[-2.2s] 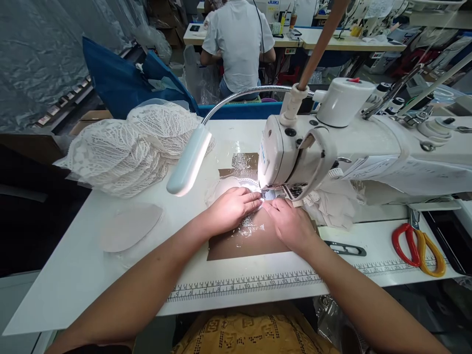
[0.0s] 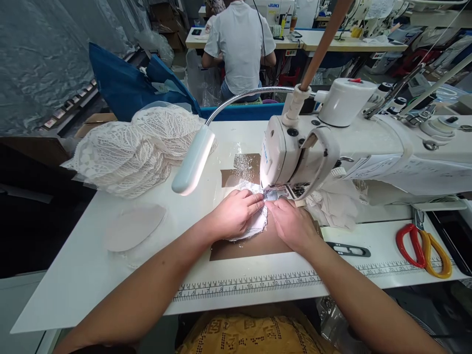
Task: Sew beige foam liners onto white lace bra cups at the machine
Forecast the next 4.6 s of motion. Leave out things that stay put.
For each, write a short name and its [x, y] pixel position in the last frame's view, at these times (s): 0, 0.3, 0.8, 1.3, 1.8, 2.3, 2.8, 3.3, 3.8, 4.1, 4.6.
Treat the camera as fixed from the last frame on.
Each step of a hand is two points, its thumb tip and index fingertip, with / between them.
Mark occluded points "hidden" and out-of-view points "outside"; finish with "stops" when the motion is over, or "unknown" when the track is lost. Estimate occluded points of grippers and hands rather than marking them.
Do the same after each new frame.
white lace bra cup with beige foam liner: [245, 210] [245, 206] [242, 198] [242, 196] stops
left hand: [256, 213]/[265, 204] [257, 212]/[265, 205] [259, 207]/[264, 199] [258, 220]/[265, 212] [258, 217]/[259, 217] [258, 217]/[265, 211] [260, 219]/[266, 210] [258, 219]/[263, 209] [259, 217]/[264, 209] [258, 216]/[264, 208] [259, 221]/[264, 217]

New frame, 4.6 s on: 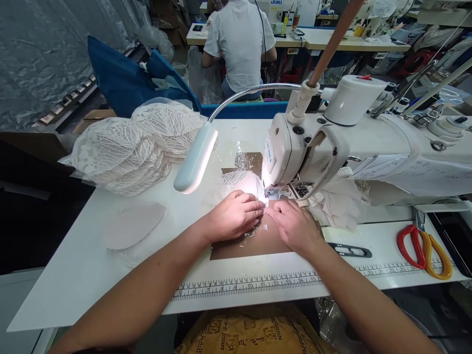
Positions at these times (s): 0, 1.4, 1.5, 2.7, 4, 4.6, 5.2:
white lace bra cup with beige foam liner: [243, 192] [231, 181] [225, 184] [221, 176] stops
white lace bra cup with beige foam liner: [134, 229] [134, 229] [134, 229] [260, 233] [246, 225] stops
left hand: [260, 220]/[265, 217] [245, 199]/[245, 185] [237, 200]/[236, 184] [256, 204]/[261, 197] [257, 215]/[264, 208] [263, 222]/[264, 215] [264, 223]/[267, 207]
right hand: [280, 217]/[266, 211] [275, 215]/[267, 208] [275, 216]/[267, 208] [271, 223]/[269, 222] [280, 210]/[269, 204] [281, 214]/[267, 211] [278, 211]/[268, 209]

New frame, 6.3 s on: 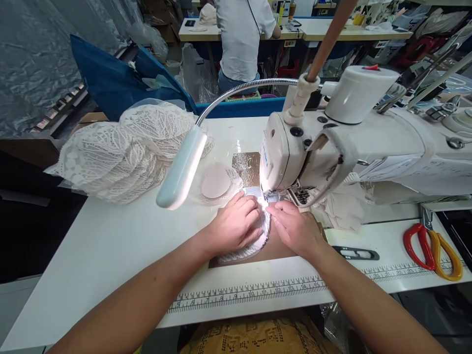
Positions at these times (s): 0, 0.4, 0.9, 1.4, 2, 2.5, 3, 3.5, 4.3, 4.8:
white lace bra cup with beige foam liner: [245, 231] [245, 230] [244, 221] [244, 221] [244, 212] [241, 204] [242, 201] stops
left hand: [262, 229]/[263, 218] [262, 226]/[263, 215] [260, 220]/[265, 211] [261, 223]/[269, 212] [259, 214]/[268, 207] [256, 211]/[264, 200] [255, 211]/[248, 220] [254, 224]/[267, 213] [254, 221]/[263, 208] [252, 225]/[262, 223]
right hand: [281, 216]/[266, 209] [280, 217]/[265, 209] [279, 212]/[268, 203] [279, 217]/[265, 207] [279, 214]/[265, 208] [278, 213]/[264, 205] [280, 214]/[265, 207] [283, 218]/[266, 212] [283, 217]/[267, 207] [282, 227]/[264, 226]

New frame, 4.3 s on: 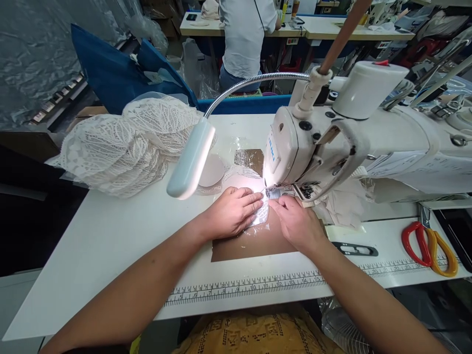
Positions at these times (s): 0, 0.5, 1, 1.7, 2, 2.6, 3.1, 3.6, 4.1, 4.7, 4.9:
white lace bra cup with beige foam liner: [245, 196] [246, 196] [246, 195] [245, 194] [245, 195] [244, 190] [240, 187] [242, 202] [244, 212] [246, 210] [245, 205]
left hand: [256, 216]/[265, 204] [255, 220]/[264, 218] [254, 222]/[265, 222] [258, 220]/[267, 214] [258, 215]/[265, 206] [255, 210]/[267, 202] [253, 203]/[264, 196] [257, 214]/[258, 199] [263, 223]/[268, 213] [263, 219]/[269, 209] [260, 213]/[267, 205]
right hand: [285, 212]/[269, 203] [284, 223]/[266, 222] [285, 225]/[267, 224] [282, 225]/[267, 224] [281, 225]/[269, 226] [284, 215]/[268, 209] [285, 212]/[268, 202] [286, 210]/[272, 201] [282, 225]/[272, 222] [281, 223]/[273, 223] [282, 220]/[271, 217]

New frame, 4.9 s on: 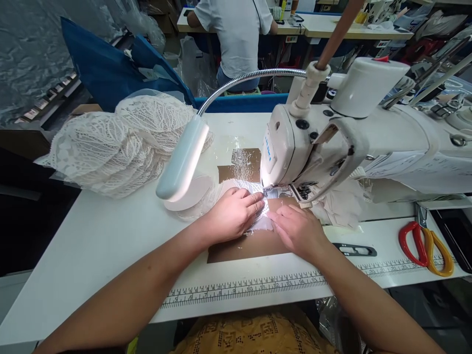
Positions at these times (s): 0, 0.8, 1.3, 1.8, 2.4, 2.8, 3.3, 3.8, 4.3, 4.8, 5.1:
white lace bra cup with beige foam liner: [242, 206] [233, 190] [229, 191] [243, 234] [243, 243] [243, 250] [247, 254] [251, 250] [248, 257] [253, 261] [252, 260]
black thread snips: [354, 250] [354, 250] [354, 250] [338, 247] [343, 252] [278, 227] [279, 219] [276, 218] [268, 216] [271, 227] [271, 228]
left hand: [257, 214]/[265, 205] [249, 199]/[259, 193] [251, 205]/[254, 189] [248, 252]/[260, 247] [245, 224]/[248, 219] [246, 230]/[245, 229] [250, 229]/[249, 229] [230, 234]/[239, 222] [235, 224]/[245, 215] [250, 243]/[234, 242] [253, 230]/[248, 234]
right hand: [280, 220]/[269, 217] [278, 210]/[265, 200] [294, 223]/[281, 209] [354, 256]/[334, 242] [330, 250]/[317, 235] [268, 238]/[264, 236] [266, 234]/[270, 227] [267, 225]/[273, 231] [255, 230]/[259, 223] [258, 231]/[259, 234] [257, 231]/[260, 236]

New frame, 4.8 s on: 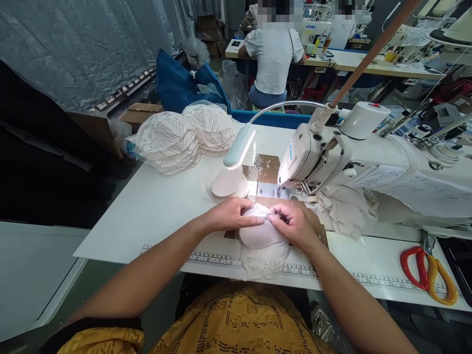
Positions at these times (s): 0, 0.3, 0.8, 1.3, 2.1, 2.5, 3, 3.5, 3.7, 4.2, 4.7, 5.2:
white lace bra cup with beige foam liner: [263, 237] [263, 236] [263, 236] [256, 230] [259, 218] [258, 221] [256, 216] [256, 211] [256, 211] [255, 208] stops
left hand: [264, 220]/[250, 220] [267, 212]/[262, 216] [264, 214]/[264, 217] [262, 203]/[262, 201] [265, 188]/[268, 192] [275, 208]/[278, 202] [272, 205]/[279, 197] [271, 209]/[277, 202] [274, 212]/[278, 202] [272, 209]/[276, 203] stops
right hand: [270, 216]/[270, 220] [270, 215]/[271, 221] [271, 212]/[276, 222] [272, 212]/[282, 225] [287, 218]/[275, 207] [289, 216]/[277, 207] [285, 210]/[278, 202] [289, 215]/[276, 205] [289, 216]/[276, 201] [288, 217]/[275, 201] [289, 217]/[276, 202] [292, 210]/[279, 200]

